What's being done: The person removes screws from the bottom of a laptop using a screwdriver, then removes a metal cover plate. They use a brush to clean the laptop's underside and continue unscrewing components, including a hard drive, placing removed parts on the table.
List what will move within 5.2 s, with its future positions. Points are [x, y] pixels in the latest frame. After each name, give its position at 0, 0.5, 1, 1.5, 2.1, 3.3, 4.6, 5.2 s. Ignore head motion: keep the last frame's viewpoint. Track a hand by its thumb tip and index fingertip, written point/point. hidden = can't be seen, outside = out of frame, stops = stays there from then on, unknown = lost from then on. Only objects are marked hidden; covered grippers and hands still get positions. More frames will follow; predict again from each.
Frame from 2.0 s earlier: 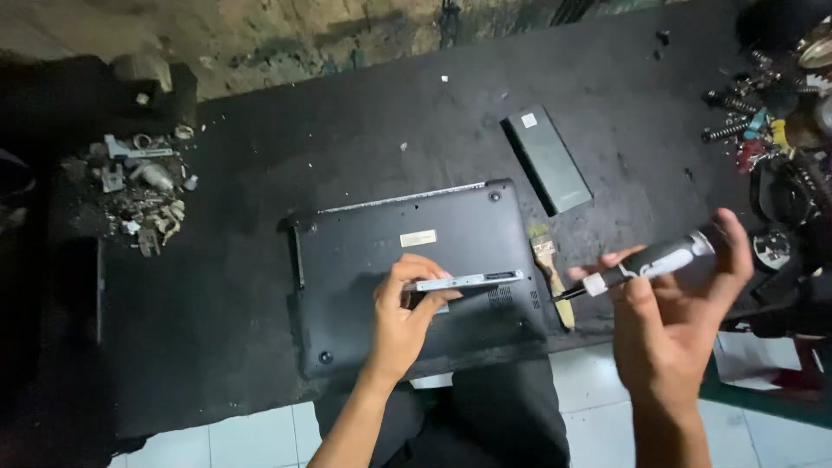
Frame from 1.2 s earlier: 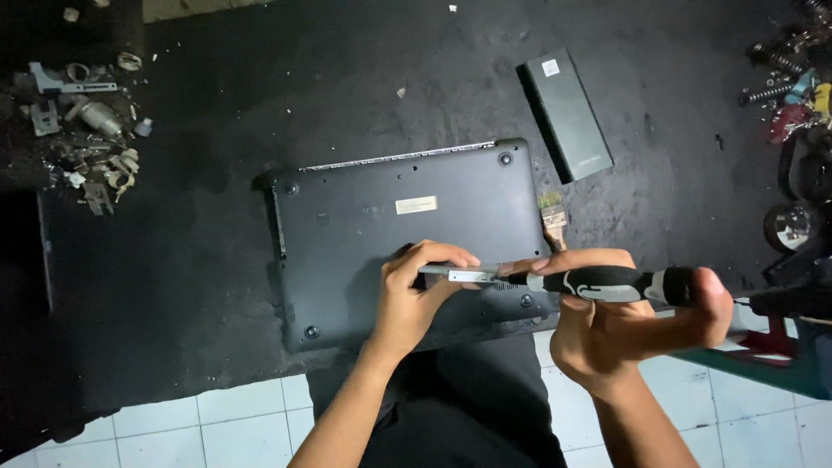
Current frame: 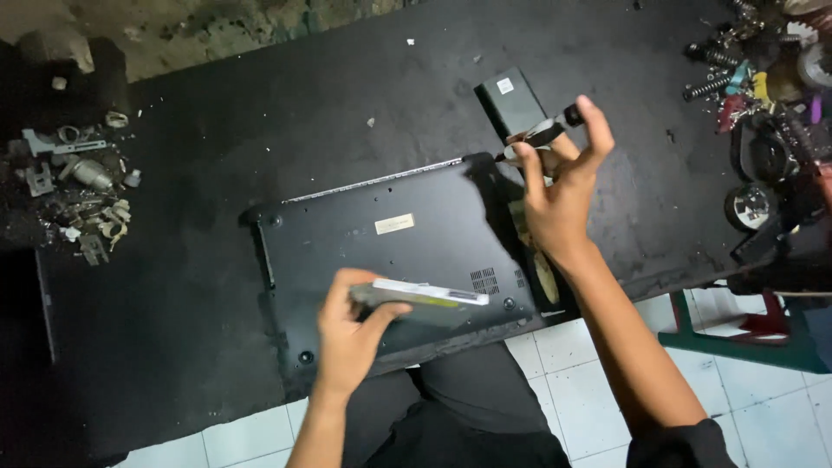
silver optical drive with yellow label: [422, 298] [398, 296] [411, 322] [388, 279] [357, 171] [349, 127] stops
black and silver screwdriver: [541, 133] [502, 133] [503, 143] [514, 136] [506, 141] [506, 144] [523, 145] [520, 146]
black smartphone: [26, 307] [26, 307] [26, 307] [26, 307] [26, 307] [7, 292] [1, 300] [2, 299]
left hand: [406, 304]/[381, 287] [377, 299]/[358, 270] [387, 328]/[351, 277] [388, 293]/[367, 236] [347, 165]/[332, 126] [37, 289]/outside [45, 296]/outside [47, 298]/outside
right hand: [525, 144]/[581, 106] [483, 152]/[521, 110] [490, 151]/[531, 117] [495, 145]/[547, 109] [485, 152]/[540, 115] [485, 147]/[537, 125] [502, 142]/[562, 122] [499, 145]/[560, 119]

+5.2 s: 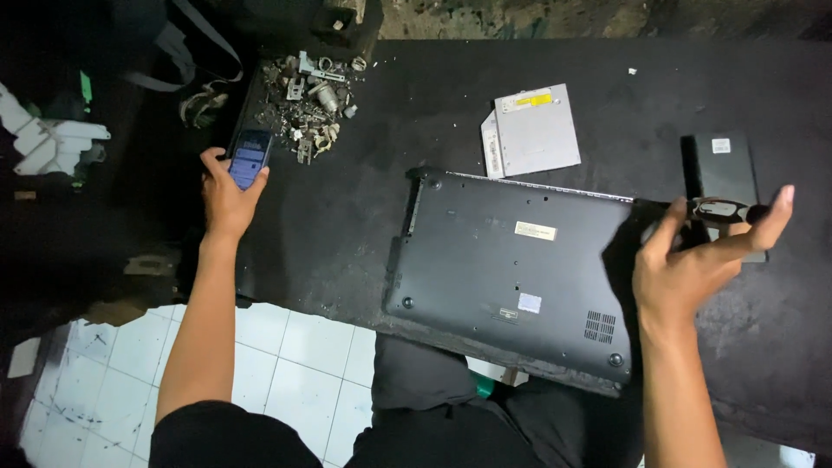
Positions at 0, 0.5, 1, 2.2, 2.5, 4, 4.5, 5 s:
black and silver screwdriver: [716, 209] [713, 209] [760, 214] [701, 202] [710, 200] [555, 186] [489, 143] [461, 177]
left hand: [265, 173]/[224, 154] [265, 171]/[225, 156] [268, 174]/[226, 150] [480, 232]/[467, 180] [482, 231]/[467, 180] [468, 232]/[459, 191] [463, 230]/[454, 197] [466, 232]/[449, 201]
right hand: [688, 201]/[787, 197] [687, 202]/[782, 196] [728, 205]/outside [661, 198]/[759, 182] [677, 208]/[768, 187] [540, 199]/[570, 159] [470, 163]/[507, 111] [464, 190]/[451, 159]

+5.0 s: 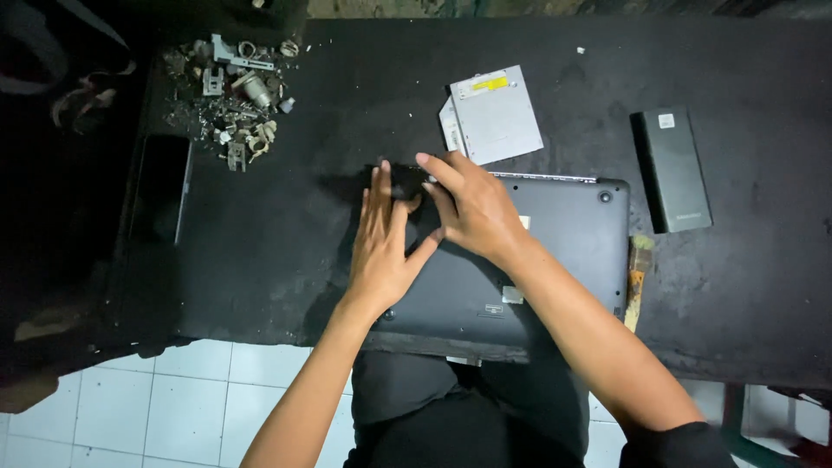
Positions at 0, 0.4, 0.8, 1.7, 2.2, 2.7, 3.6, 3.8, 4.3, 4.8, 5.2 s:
black and silver screwdriver: [430, 175] [430, 172] [434, 170] hidden hidden hidden [697, 112] [571, 253] [530, 281] [516, 291] [514, 284]
left hand: [442, 233]/[419, 202] [444, 234]/[418, 207] [441, 234]/[418, 204] [442, 237]/[411, 199] [439, 236]/[406, 184] [440, 236]/[405, 183] [448, 233]/[426, 194] [446, 232]/[432, 185] stops
right hand: [433, 188]/[420, 157] [430, 182]/[425, 144] [432, 184]/[429, 144] [379, 177]/[371, 126] [389, 168]/[385, 130] [401, 172]/[384, 123] [557, 191]/[638, 167] [526, 271]/[618, 223] [510, 290]/[560, 260] [506, 296]/[505, 294] [504, 294]/[503, 282]

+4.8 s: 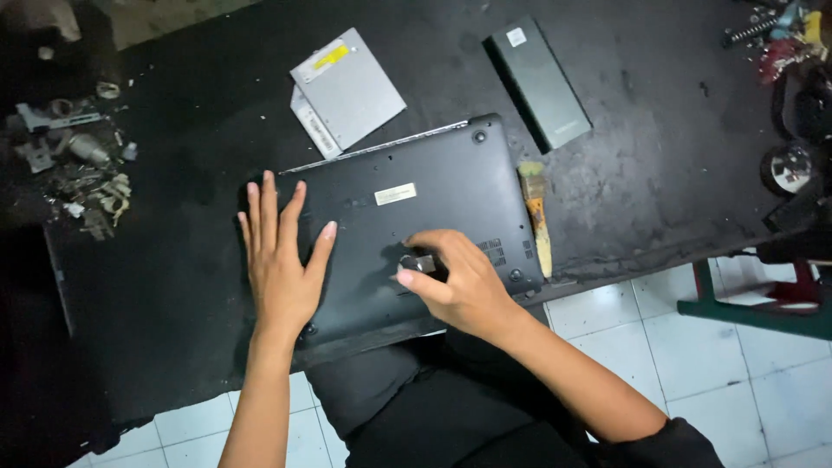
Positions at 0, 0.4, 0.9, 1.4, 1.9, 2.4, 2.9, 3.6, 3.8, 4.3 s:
black and silver screwdriver: [415, 264] [408, 258] [411, 256] [590, 213] [558, 215] [554, 219] [544, 226] [541, 224] [548, 224] [547, 218]
right hand: [415, 269]/[394, 274] [409, 269]/[386, 263] [407, 261]/[391, 254] [556, 222]/[648, 189] [543, 234]/[582, 208] [532, 231]/[579, 215] [533, 231]/[560, 206] [526, 232]/[562, 209] [529, 230]/[575, 209] [529, 233]/[569, 199]

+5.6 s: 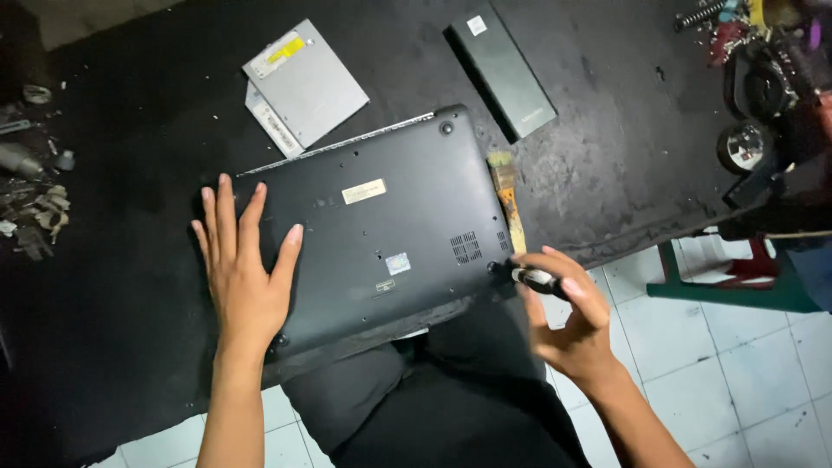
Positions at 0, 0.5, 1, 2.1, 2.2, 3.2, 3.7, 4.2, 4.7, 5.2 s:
black and silver screwdriver: [536, 279] [488, 302] [451, 312] [330, 372] [338, 370] [219, 392] [250, 355] [197, 253] [206, 296] [422, 183]
left hand: [298, 230]/[261, 188] [295, 230]/[260, 184] [295, 230]/[254, 187] [279, 253]/[245, 199] [274, 289]/[242, 217] [269, 348]/[237, 232] [269, 356]/[231, 221] [279, 360]/[226, 221] [274, 371]/[238, 225] [272, 359]/[233, 217]
right hand: [514, 280]/[566, 273] [473, 300]/[518, 310] [450, 309]/[480, 320] [355, 353]/[352, 378] [349, 356]/[378, 375] [252, 371]/[210, 393] [253, 366]/[253, 346] [221, 267]/[196, 211] [245, 322]/[167, 321] [400, 225]/[447, 167]

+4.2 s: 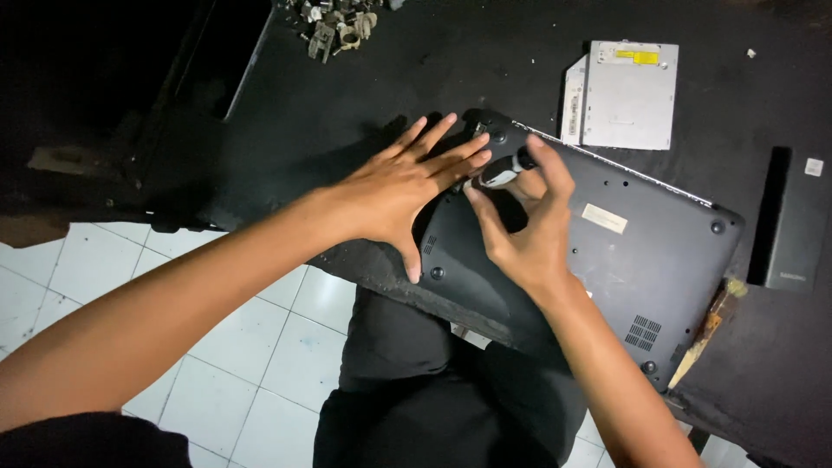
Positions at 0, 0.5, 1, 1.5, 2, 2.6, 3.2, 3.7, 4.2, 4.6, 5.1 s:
black and silver screwdriver: [501, 172] [461, 205] [788, 289] [826, 343] [807, 337] [807, 337] [807, 337] [807, 337] [807, 337] [807, 337] hidden
small wooden-handled paintbrush: [709, 329] [709, 329] [709, 329] [709, 329] [704, 336] [710, 310] [725, 311] [697, 354] [801, 236] [656, 344] [708, 250]
left hand: [412, 283]/[488, 152] [397, 287]/[493, 162] [386, 272]/[475, 148] [380, 262]/[468, 149] [395, 273]/[473, 156] [519, 247]/[532, 162] [550, 235]/[550, 157] [547, 233]/[545, 161] [544, 233]/[541, 161] [545, 232]/[546, 160] [537, 225]/[537, 159]
right hand: [474, 189]/[534, 141] [437, 240]/[430, 202] [685, 289]/[811, 291] [757, 354]/[791, 351] [701, 356]/[705, 360] [718, 371]/[710, 337] [712, 343]/[715, 307] [720, 412]/[725, 379] [808, 261]/[820, 268] [668, 354]/[634, 347] [694, 270]/[707, 234]

